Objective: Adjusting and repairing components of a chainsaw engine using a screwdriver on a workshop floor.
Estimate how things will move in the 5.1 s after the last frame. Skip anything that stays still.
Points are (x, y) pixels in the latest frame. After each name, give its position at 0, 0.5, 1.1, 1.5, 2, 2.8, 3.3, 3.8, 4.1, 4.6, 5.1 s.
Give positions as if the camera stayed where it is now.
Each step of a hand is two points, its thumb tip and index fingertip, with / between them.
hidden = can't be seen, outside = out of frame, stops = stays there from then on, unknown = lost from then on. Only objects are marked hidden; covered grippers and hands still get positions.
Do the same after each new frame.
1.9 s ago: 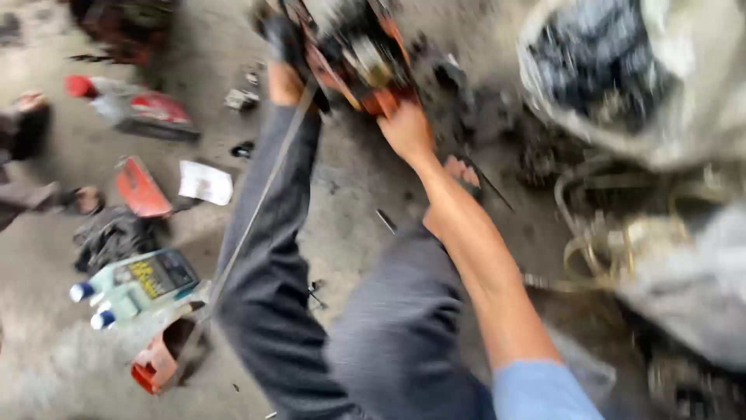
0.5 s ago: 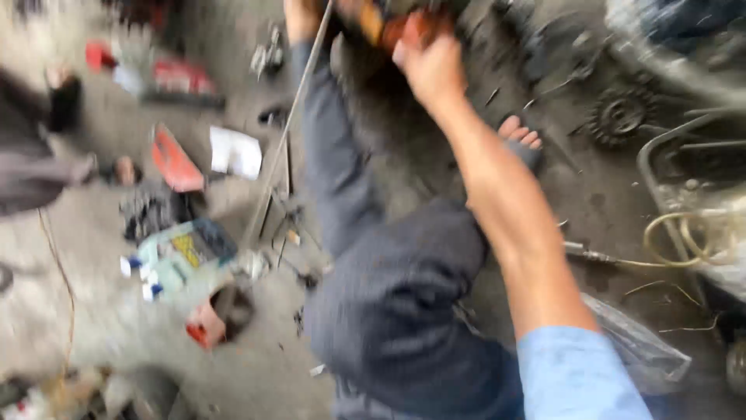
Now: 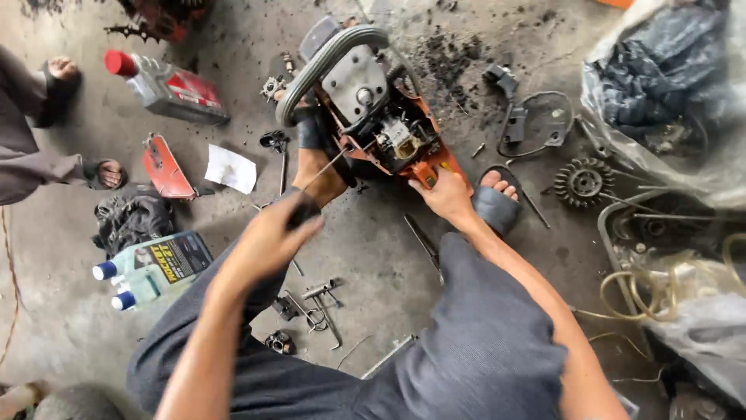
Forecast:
orange chainsaw with grey handle: (375, 114) (391, 114) (390, 111) (388, 110) (379, 113) (381, 113) stops
long screwdriver with dark handle: (423, 243) (423, 243) (412, 257) (335, 214) (340, 211) (350, 187) (349, 187) (351, 182) (352, 181) (346, 178) (351, 170)
grey starter cord pull handle: (302, 212) (354, 155) stops
left hand: (349, 177)/(344, 161) (434, 254)/(420, 267) (430, 264)/(413, 259) (365, 241)/(343, 214) (338, 230)/(327, 210) (340, 206)/(338, 190) (339, 201)/(338, 189) (338, 197)/(338, 186) (339, 198)/(337, 186) (330, 196)/(329, 187) (334, 192)/(333, 182)
right hand: (413, 184)/(429, 176) (416, 185)/(433, 174) (419, 179)/(435, 169) (417, 177)/(434, 167) (413, 180)/(430, 168) (417, 181)/(431, 177) (414, 180)/(426, 174) (415, 180)/(428, 176) (414, 178)/(426, 175) (414, 180)/(429, 174) (364, 172)/(357, 178)

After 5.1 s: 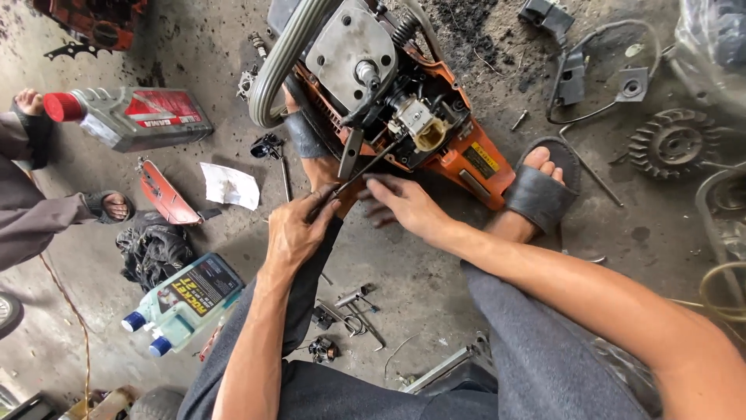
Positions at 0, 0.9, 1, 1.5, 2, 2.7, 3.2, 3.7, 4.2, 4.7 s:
left hand: (336, 205)/(334, 190) (344, 209)/(328, 200) (342, 201)/(334, 202) (344, 203)/(328, 203) (341, 197)/(331, 199) stops
right hand: (367, 182)/(361, 183) (370, 176)/(362, 178) (382, 212)/(393, 212) (429, 169)/(448, 158) (431, 167)/(449, 159) (431, 163)/(453, 154) (427, 164)/(450, 151) (427, 166)/(450, 154) stops

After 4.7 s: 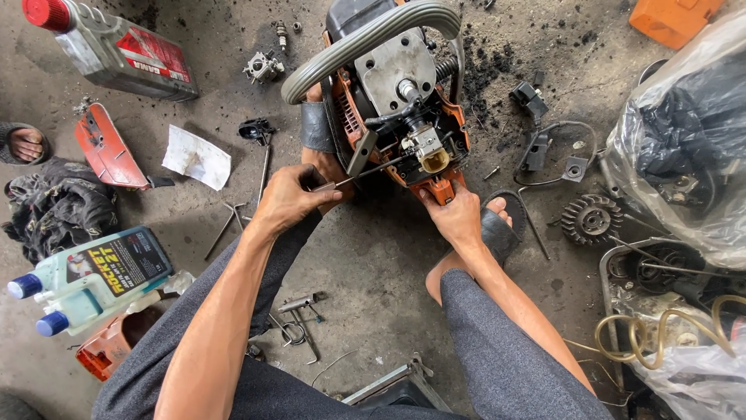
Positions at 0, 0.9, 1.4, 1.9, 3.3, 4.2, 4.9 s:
left hand: (344, 195)/(328, 186) (338, 199)/(337, 185) (343, 190)/(342, 183) (342, 195)/(340, 185) (341, 193)/(342, 183) (340, 178)/(341, 181) (343, 172)/(338, 185)

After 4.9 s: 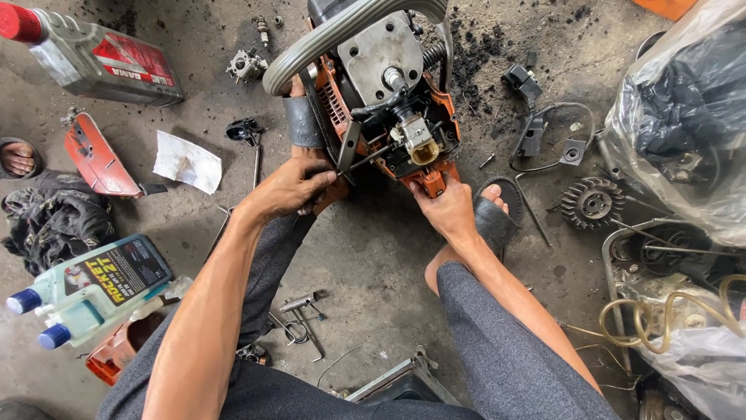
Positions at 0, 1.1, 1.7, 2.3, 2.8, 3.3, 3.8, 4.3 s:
left hand: (334, 168)/(329, 182) (337, 169)/(332, 177) (326, 186)/(324, 182) (318, 199)/(320, 179) (318, 195)/(324, 177) (322, 192)/(326, 174) (320, 182)/(313, 181) (320, 196)/(326, 187)

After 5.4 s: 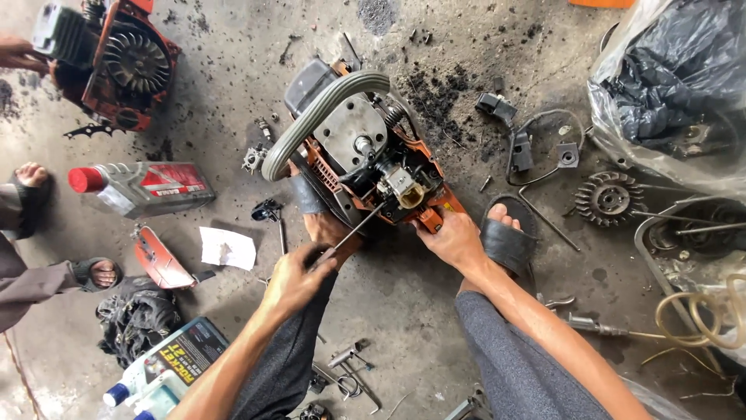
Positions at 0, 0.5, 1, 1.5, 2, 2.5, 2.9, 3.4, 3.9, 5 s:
left hand: (337, 264)/(331, 250) (328, 257)/(331, 245) (323, 243)/(329, 256) (321, 242)/(328, 257) (322, 239)/(330, 249) (320, 240)/(328, 248) (320, 240)/(329, 247) (335, 255)/(328, 252) (330, 244)/(334, 251) (332, 243)/(330, 254)

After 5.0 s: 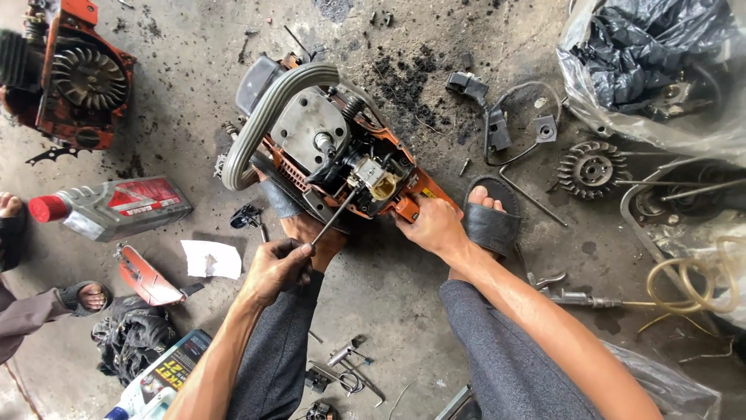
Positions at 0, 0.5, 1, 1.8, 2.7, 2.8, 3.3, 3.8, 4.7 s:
orange chainsaw with grey handle: (335, 153) (334, 154) (333, 155) (339, 149) (355, 147) (361, 147) (362, 149) (350, 128) (345, 145)
long screwdriver with dark handle: (321, 233) (319, 235) (320, 236) (314, 242) (315, 231) (315, 226) (317, 223) (319, 226) (330, 218)
left hand: (309, 246)/(309, 256) (309, 245)/(310, 255) (310, 242)/(312, 260) (308, 260)/(303, 249) (308, 246)/(309, 240) (307, 244)/(307, 240) (305, 231)/(306, 243) (317, 246)/(313, 238) (313, 248)/(316, 230)
right hand: (393, 216)/(406, 207) (394, 216)/(405, 205) (392, 215)/(404, 204) (395, 212)/(409, 204) (398, 206)/(413, 198) (401, 206)/(415, 199) (403, 214)/(423, 205) (408, 216)/(430, 198) (335, 210)/(332, 219)

